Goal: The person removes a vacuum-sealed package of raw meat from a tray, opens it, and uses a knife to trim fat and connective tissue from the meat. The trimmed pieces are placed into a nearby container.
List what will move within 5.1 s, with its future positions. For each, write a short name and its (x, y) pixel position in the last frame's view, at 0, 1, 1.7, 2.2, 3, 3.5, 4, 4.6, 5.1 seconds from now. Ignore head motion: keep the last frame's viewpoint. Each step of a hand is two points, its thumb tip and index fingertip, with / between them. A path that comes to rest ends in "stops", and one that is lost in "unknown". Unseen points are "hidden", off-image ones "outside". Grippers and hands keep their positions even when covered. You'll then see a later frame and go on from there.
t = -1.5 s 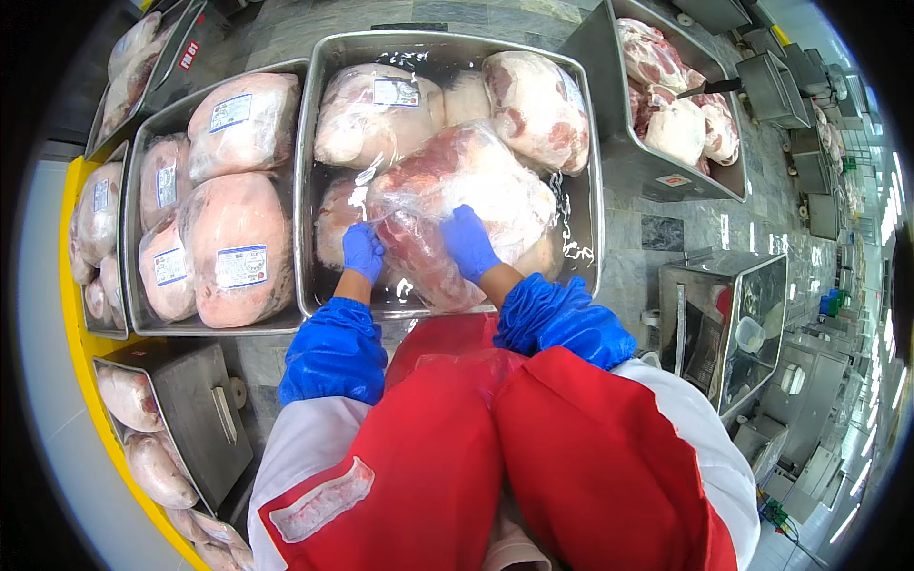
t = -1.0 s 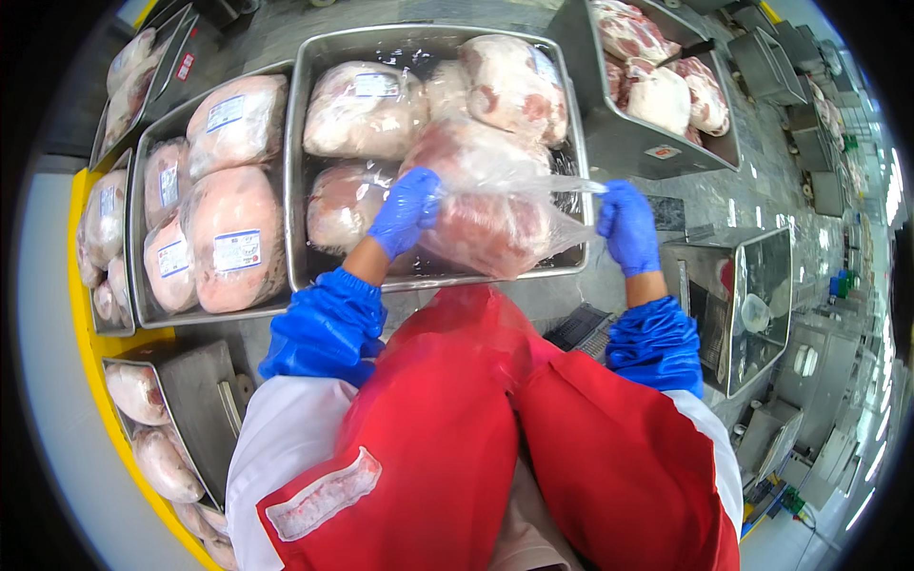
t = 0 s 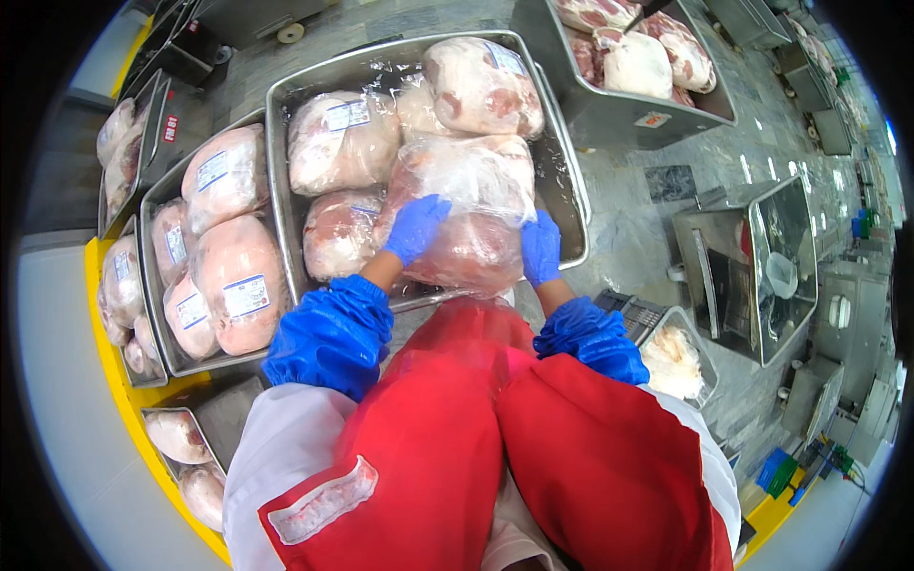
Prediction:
large raw pork leg: (460, 211) (368, 189) (365, 205) (362, 200) (372, 205) (375, 206) (375, 206) (390, 213) (379, 148)
clear plastic meat wrap: (460, 200) (359, 189) (364, 205) (361, 199) (396, 213) (422, 227) (412, 240) (370, 215) (343, 118)
left hand: (448, 208)/(439, 203) (314, 207)/(319, 212) (300, 235)/(294, 230) (324, 198)/(332, 201) (408, 247)/(381, 211) (444, 258)/(437, 233) (434, 260)/(433, 252) (349, 221)/(355, 220) (300, 140)/(301, 115)
right hand: (528, 221)/(526, 218) (336, 144)/(345, 117) (449, 181)/(435, 183) (358, 180)/(323, 170) (455, 246)/(468, 240) (465, 236)/(454, 235) (430, 260)/(421, 246) (414, 222)/(418, 220) (404, 142)/(394, 122)

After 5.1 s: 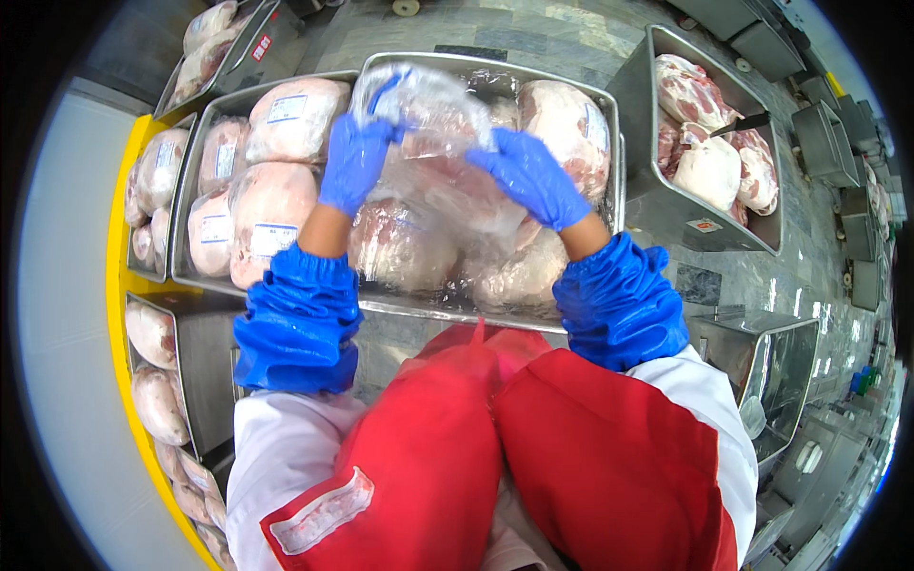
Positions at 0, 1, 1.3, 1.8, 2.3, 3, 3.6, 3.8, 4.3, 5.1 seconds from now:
large raw pork leg: (450, 164) (469, 182) (469, 182) (472, 180) (456, 178) (459, 180) (465, 205) (462, 193) (457, 187) (416, 147)
clear plastic meat wrap: (431, 128) (425, 241) (430, 256) (403, 256) (377, 278) (376, 279) (423, 290) (460, 278) (434, 238) (429, 244)
left hand: (384, 131)/(393, 107) (419, 276)/(423, 255) (402, 273)/(411, 269) (363, 274)/(375, 268) (331, 282)/(339, 281) (327, 305)/(338, 297) (365, 299)/(372, 294) (415, 258)/(425, 261) (373, 239)/(394, 228) (373, 260)/(377, 254)
right hand: (478, 176)/(476, 153) (440, 265)/(442, 262) (471, 285)/(470, 270) (440, 275)/(444, 270) (422, 298)/(424, 285) (453, 267)/(447, 267) (534, 323)/(540, 309) (511, 331)/(512, 324) (490, 262)/(482, 252) (490, 310)/(497, 304)

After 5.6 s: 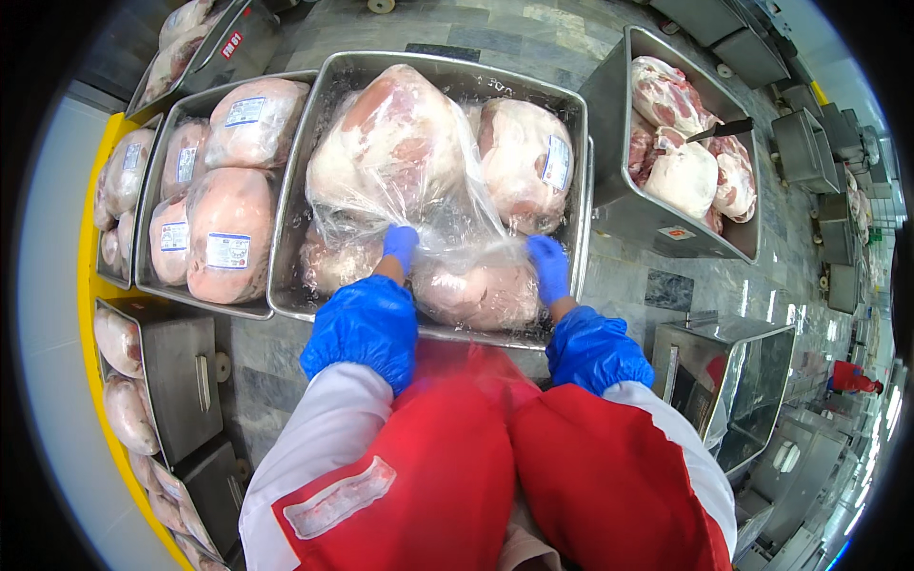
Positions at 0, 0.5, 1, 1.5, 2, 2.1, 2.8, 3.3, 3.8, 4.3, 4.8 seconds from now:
large raw pork leg: (390, 150) (407, 145) (411, 149) (398, 174) (390, 213) (398, 214) (409, 179) (377, 211) (383, 200) (396, 202) (400, 208)
clear plastic meat wrap: (443, 226) (419, 212) (395, 226) (371, 233) (358, 300) (362, 312) (302, 213) (287, 188) (314, 253) (247, 286) (266, 291)
left hand: (419, 230)/(413, 230) (423, 237)/(427, 222) (378, 244)/(391, 242) (359, 233)/(359, 226) (336, 303)/(333, 276) (339, 327)/(337, 295) (252, 226)/(253, 195) (265, 197)/(274, 168) (276, 274)/(290, 264) (214, 315)/(199, 294) (211, 309)/(223, 281)
right hand: (529, 244)/(530, 242) (452, 217)/(431, 185) (421, 218)/(418, 217) (379, 241)/(369, 231) (399, 297)/(389, 275) (425, 289)/(418, 273) (381, 232)/(373, 222) (262, 126)/(248, 104) (263, 333)/(263, 337) (369, 291)/(359, 271) (395, 263)/(393, 254)

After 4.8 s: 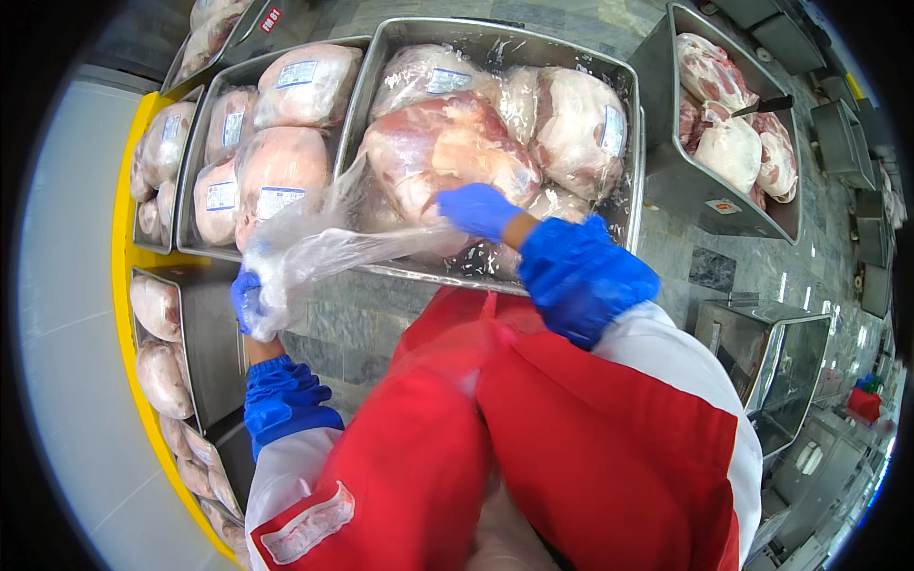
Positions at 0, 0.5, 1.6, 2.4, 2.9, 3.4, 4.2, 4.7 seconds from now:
large raw pork leg: (450, 164) (446, 171) (455, 167) (506, 150) (511, 141) (505, 124) (451, 121) (446, 141)
clear plastic meat wrap: (314, 250) (407, 264) (310, 237) (422, 214) (450, 234) (414, 217) (271, 247) (283, 245)
left hand: (254, 272)/(267, 245) (352, 239)/(360, 229) (243, 255)/(266, 225) (404, 205)/(416, 213) (443, 230)/(459, 232) (393, 199)/(393, 177) (237, 246)/(241, 221) (236, 234)/(231, 219)
right hand: (447, 218)/(444, 209) (535, 267)/(538, 253) (408, 237)/(414, 236) (475, 278)/(474, 273) (518, 220)/(514, 204) (479, 199)/(479, 189) (418, 146)/(394, 127) (451, 135)/(450, 124)

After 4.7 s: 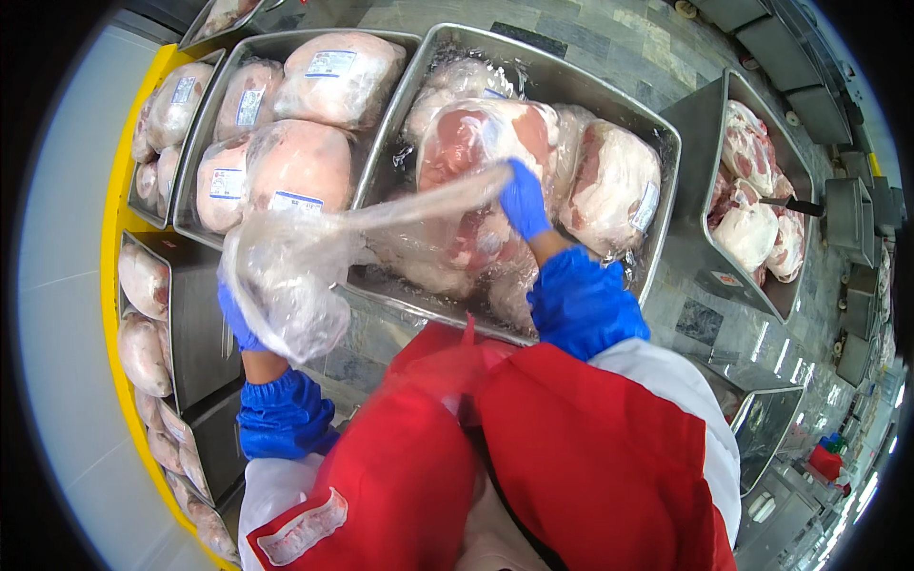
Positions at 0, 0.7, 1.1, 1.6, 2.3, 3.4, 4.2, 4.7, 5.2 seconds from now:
large raw pork leg: (486, 178) (473, 200) (474, 198) (467, 196) (474, 199) (508, 207) (525, 197) stops
clear plastic meat wrap: (303, 274) (246, 298) (239, 286) (241, 283) (275, 258) (225, 159) (303, 214) (373, 205) (387, 222)
left hand: (252, 260)/(246, 237) (199, 310)/(185, 290) (176, 302)/(178, 276) (175, 302)/(179, 280) (236, 261)/(207, 241) (101, 185)/(82, 172) (220, 189)/(228, 167) (273, 186)/(278, 164) (331, 229)/(339, 211)
right hand: (495, 177)/(495, 163) (488, 216)/(488, 198) (487, 210)/(492, 208) (506, 163)/(512, 162) (520, 172)/(517, 176) (436, 289)/(431, 260) (388, 219)/(389, 168) (586, 210)/(591, 202) (363, 253)/(354, 237)

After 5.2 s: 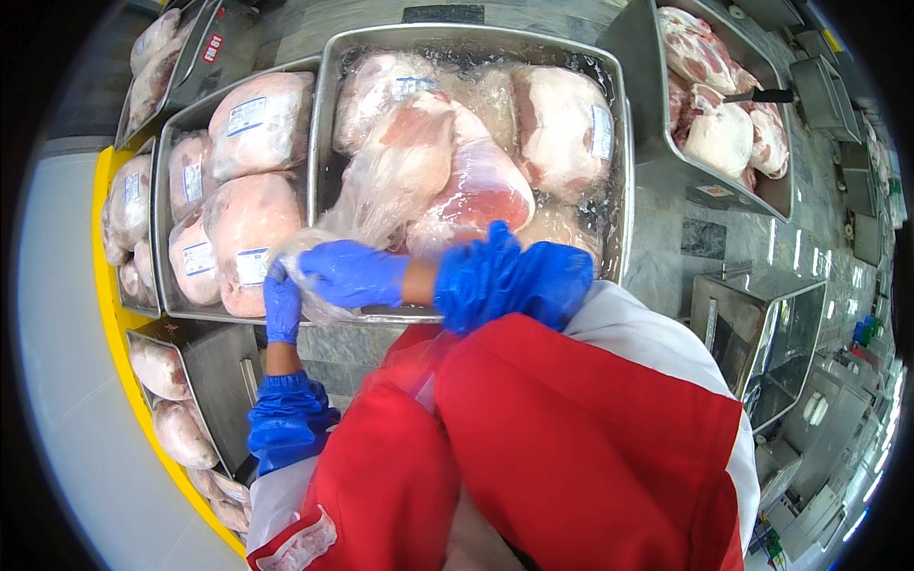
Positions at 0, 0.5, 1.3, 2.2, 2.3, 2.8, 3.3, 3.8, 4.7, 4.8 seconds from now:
large raw pork leg: (440, 171) (420, 183) (476, 185) (463, 184) (464, 184) (458, 187) (460, 184) (472, 180) (470, 187) (469, 191)
clear plastic meat wrap: (336, 250) (354, 255) (361, 213) (358, 198) stops
black-handled knife: (761, 96) (761, 96) (761, 96) (628, 137) (570, 155) (502, 167) (514, 175) (500, 143) (488, 127) (498, 141)
left hand: (295, 271)/(297, 252) (320, 290)/(326, 271) (425, 190)/(397, 167) (439, 161)/(426, 159) (437, 160)/(431, 155) (439, 164)/(444, 158) (420, 160)/(431, 153) (455, 150)/(443, 149) (449, 145)/(441, 152) (447, 145)/(441, 154)
right hand: (320, 289)/(308, 276) (412, 140)/(421, 140) (670, 68)/(672, 56) (695, 174)/(668, 139) (634, 184)/(607, 157) (536, 195)/(511, 168) (557, 201)/(533, 176) (523, 160)/(516, 151) (525, 149)/(524, 148) (538, 161)/(520, 151)

